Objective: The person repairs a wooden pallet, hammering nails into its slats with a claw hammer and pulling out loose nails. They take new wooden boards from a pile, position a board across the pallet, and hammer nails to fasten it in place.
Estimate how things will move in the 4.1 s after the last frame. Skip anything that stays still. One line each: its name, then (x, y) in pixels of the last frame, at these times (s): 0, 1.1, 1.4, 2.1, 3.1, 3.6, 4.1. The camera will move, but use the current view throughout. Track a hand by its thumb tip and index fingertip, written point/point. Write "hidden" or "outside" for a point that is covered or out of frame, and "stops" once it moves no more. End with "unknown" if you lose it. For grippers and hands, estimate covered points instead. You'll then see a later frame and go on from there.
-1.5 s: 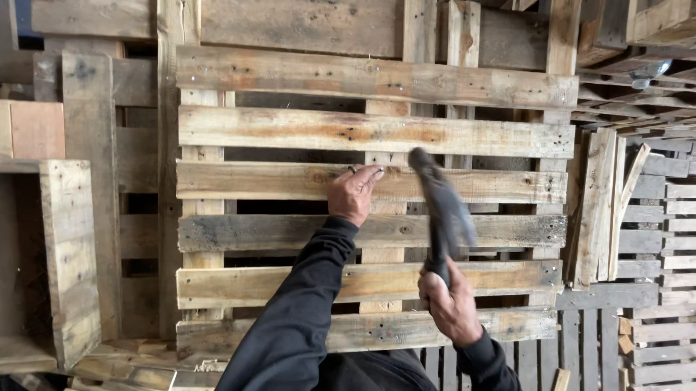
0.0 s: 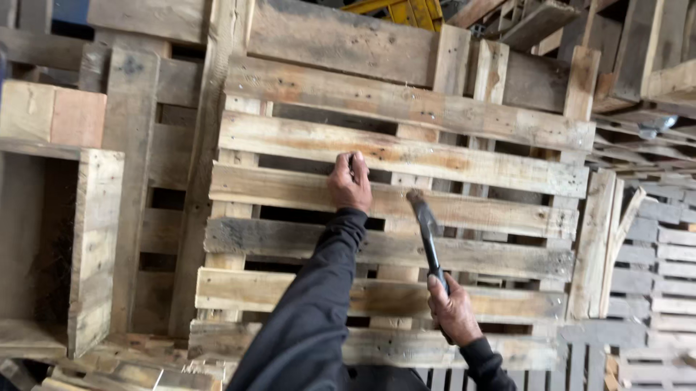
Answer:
claw hammer: (432, 252) (451, 274) (458, 270) (476, 289) (539, 314) (461, 278) (455, 288)
handful of nails: (352, 165) (383, 235) (389, 235) (407, 211) (390, 190) (382, 182) (385, 180)
left hand: (359, 141)/(360, 149) (384, 210)/(392, 210) (388, 210)/(395, 212) (418, 214)/(419, 202) (403, 171)/(397, 171) (393, 174)/(394, 170) (392, 172)/(392, 162)
right hand: (433, 274)/(428, 283) (447, 291)/(433, 305) (455, 290)/(442, 301) (458, 314)/(449, 318) (494, 341)/(484, 331) (470, 321)/(463, 324) (456, 295)/(444, 309)

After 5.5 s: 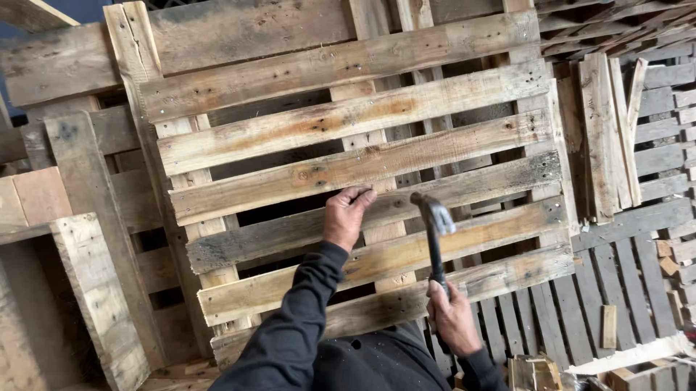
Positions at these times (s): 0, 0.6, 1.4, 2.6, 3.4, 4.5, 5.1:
claw hammer: (435, 255) (471, 246) (437, 245) (436, 266) (429, 258) (411, 263) (508, 223)
handful of nails: (357, 198) (376, 197) (329, 188) (341, 212) (343, 221) (366, 212) (315, 183)
left hand: (374, 192)/(374, 191) (385, 189)/(382, 175) (330, 172)/(338, 181) (333, 197)/(345, 197) (354, 215)/(357, 214) (370, 211)/(371, 203) (313, 180)/(316, 176)
right hand: (434, 283)/(429, 292) (464, 296)/(451, 296) (439, 267)/(438, 284) (420, 301)/(410, 306) (423, 300)/(415, 301) (419, 299)/(417, 307) (490, 283)/(480, 279)

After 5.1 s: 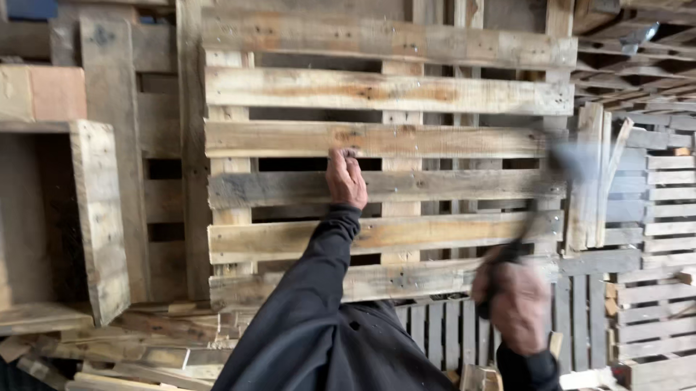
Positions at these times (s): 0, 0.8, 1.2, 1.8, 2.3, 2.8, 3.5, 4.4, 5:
claw hammer: (527, 223) (425, 246) (428, 241) (432, 251) (432, 297) (425, 293) (423, 296) outside (448, 257)
handful of nails: (348, 155) (361, 165) (368, 170) (386, 204) (400, 231) (368, 224) (383, 231) hidden hidden
left hand: (347, 153)/(350, 149) (346, 149)/(350, 146) (373, 171)/(371, 162) (350, 191)/(355, 184) (409, 231)/(409, 225) (383, 223)/(380, 218) (392, 230)/(393, 225) (358, 205)/(350, 202) (354, 197)/(347, 199)
right hand: (502, 273)/(489, 270) (425, 268)/(423, 284) (423, 266)/(416, 275) (426, 286)/(417, 290) (422, 330)/(412, 336) (416, 327)/(406, 340) (410, 329)/(411, 315) (500, 344)/(480, 332) (450, 282)/(449, 288)

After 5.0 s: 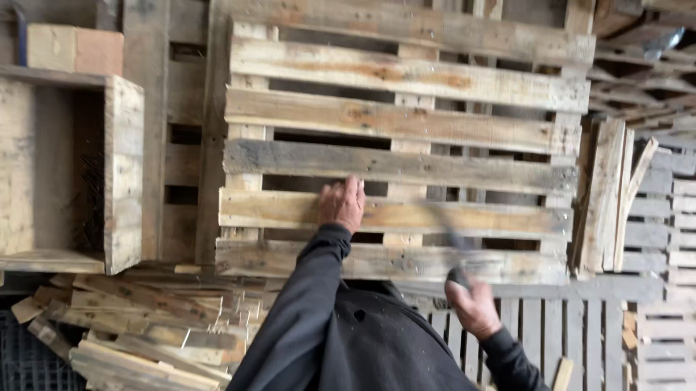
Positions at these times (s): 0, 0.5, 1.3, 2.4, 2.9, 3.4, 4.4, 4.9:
claw hammer: (455, 244) (474, 248) (367, 207) (335, 230) (422, 241) (427, 280) (432, 299) (405, 296)
handful of nails: hidden hidden (97, 201) (20, 221) (23, 229) (160, 198) (376, 227) (399, 231)
left hand: (365, 179)/(358, 181) (363, 174)/(356, 175) (122, 184)/(113, 181) outside/(3, 198) outside (146, 177)/(144, 163) (383, 212)/(389, 220) (405, 240)/(406, 234)
right hand: (455, 268)/(453, 277) (462, 263)/(457, 270) (355, 214)/(365, 225) (344, 263)/(361, 263) (415, 272)/(407, 281) (421, 305)/(415, 320) (410, 323)/(396, 326) (391, 321)/(378, 329)

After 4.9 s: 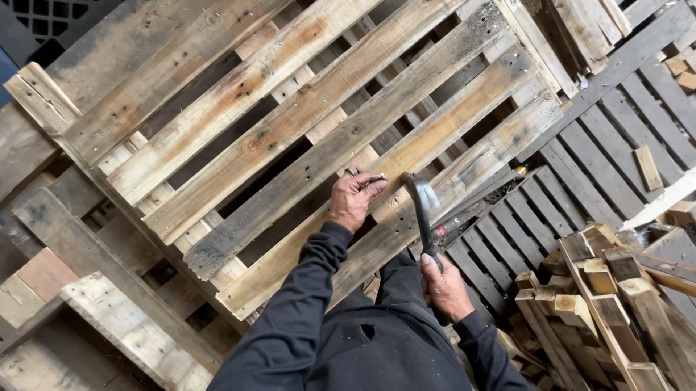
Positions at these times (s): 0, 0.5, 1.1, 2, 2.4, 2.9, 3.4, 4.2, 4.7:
claw hammer: (424, 228) (423, 236) (490, 203) (439, 219) (425, 231) (416, 224) (439, 252) (431, 283) (465, 286)
handful of nails: (372, 181) (386, 187) (336, 176) (333, 174) (346, 168) (325, 192) (359, 234) (390, 225) (349, 187)
left hand: (383, 185)/(381, 178) (392, 187)/(391, 177) (345, 163)/(341, 166) (341, 165)/(339, 163) (342, 168)/(345, 158) (313, 172)/(323, 170) (358, 217)/(361, 219) (396, 227)/(396, 216) (354, 181)/(351, 176)
right hand: (427, 259)/(425, 272) (432, 269)/(428, 278) (486, 268)/(469, 272) (453, 257)/(446, 268) (428, 252)/(429, 271) (418, 254)/(418, 270) (436, 282)/(429, 297) (423, 318)/(422, 324) (440, 323)/(435, 320)

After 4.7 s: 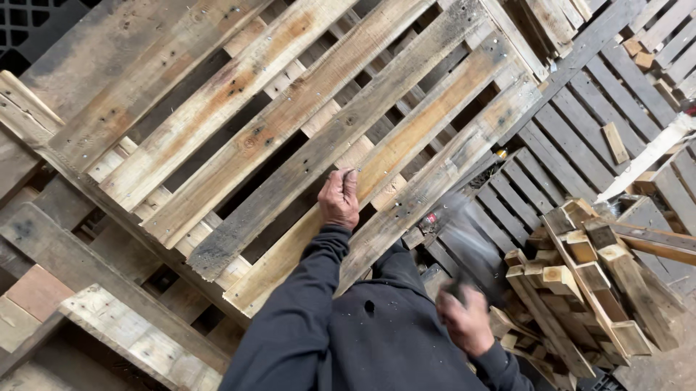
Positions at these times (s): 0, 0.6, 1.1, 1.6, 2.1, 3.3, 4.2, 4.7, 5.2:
claw hammer: (465, 261) (460, 240) (435, 248) (425, 242) (406, 132) (114, 368) (117, 379) stops
wooden pallet: (310, 125) (310, 125) (310, 125) (310, 125) (310, 125) (310, 125) (288, 84) outside outside
handful of nails: (345, 176) (343, 177) (342, 176) (334, 184) (309, 158) (138, 377) hidden hidden hidden
left hand: (349, 170)/(346, 166) (350, 168)/(347, 172) (346, 166)/(345, 169) (342, 173)/(340, 175) (313, 144)/(319, 152) (128, 371)/(125, 366) (274, 282)/(281, 272) outside (328, 167)/(244, 164)
right hand: (445, 297)/(439, 296) (471, 269)/(465, 286) (440, 279)/(438, 292) (440, 256)/(448, 264) (423, 146)/(424, 143) (184, 356)/(159, 344) (443, 96)/(457, 90) outside outside

